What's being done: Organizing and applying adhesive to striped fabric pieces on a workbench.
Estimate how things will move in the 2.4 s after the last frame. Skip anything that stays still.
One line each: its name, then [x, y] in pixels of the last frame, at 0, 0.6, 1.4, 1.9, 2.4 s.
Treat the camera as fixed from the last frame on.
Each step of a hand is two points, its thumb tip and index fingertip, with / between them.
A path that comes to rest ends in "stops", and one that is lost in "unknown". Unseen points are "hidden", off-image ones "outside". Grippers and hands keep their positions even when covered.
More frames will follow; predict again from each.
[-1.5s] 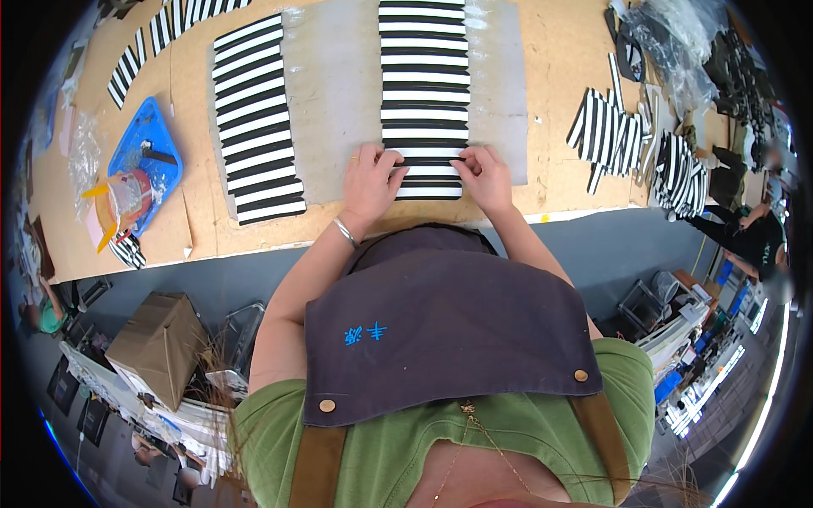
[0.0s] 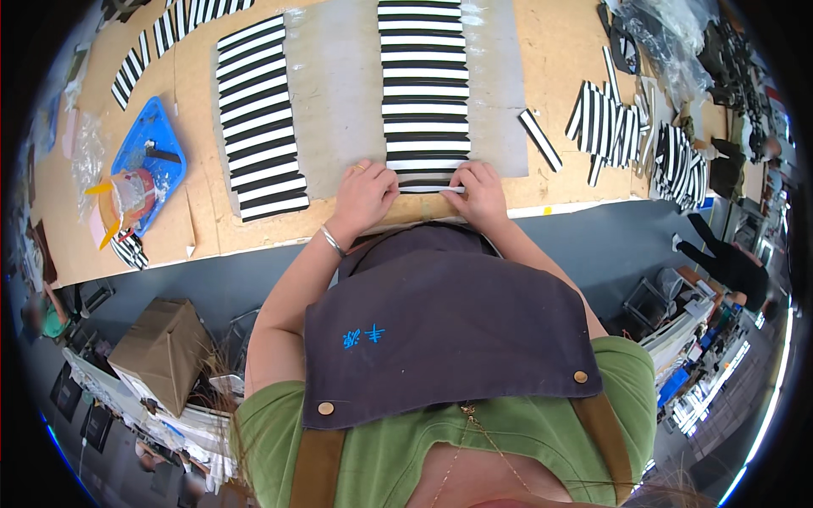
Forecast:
yellow-handled glue brush: [110, 232] [110, 232] [110, 232] [111, 234] [100, 210]
left hand: [394, 193]/[392, 187] [400, 186]/[395, 180] [348, 178]/[340, 168] [165, 234]/[152, 235] [137, 211]/[127, 207]
right hand: [448, 190]/[456, 182] [452, 188]/[455, 184] [427, 168]/[431, 163] [135, 226]/[128, 212] [112, 198]/[111, 187]

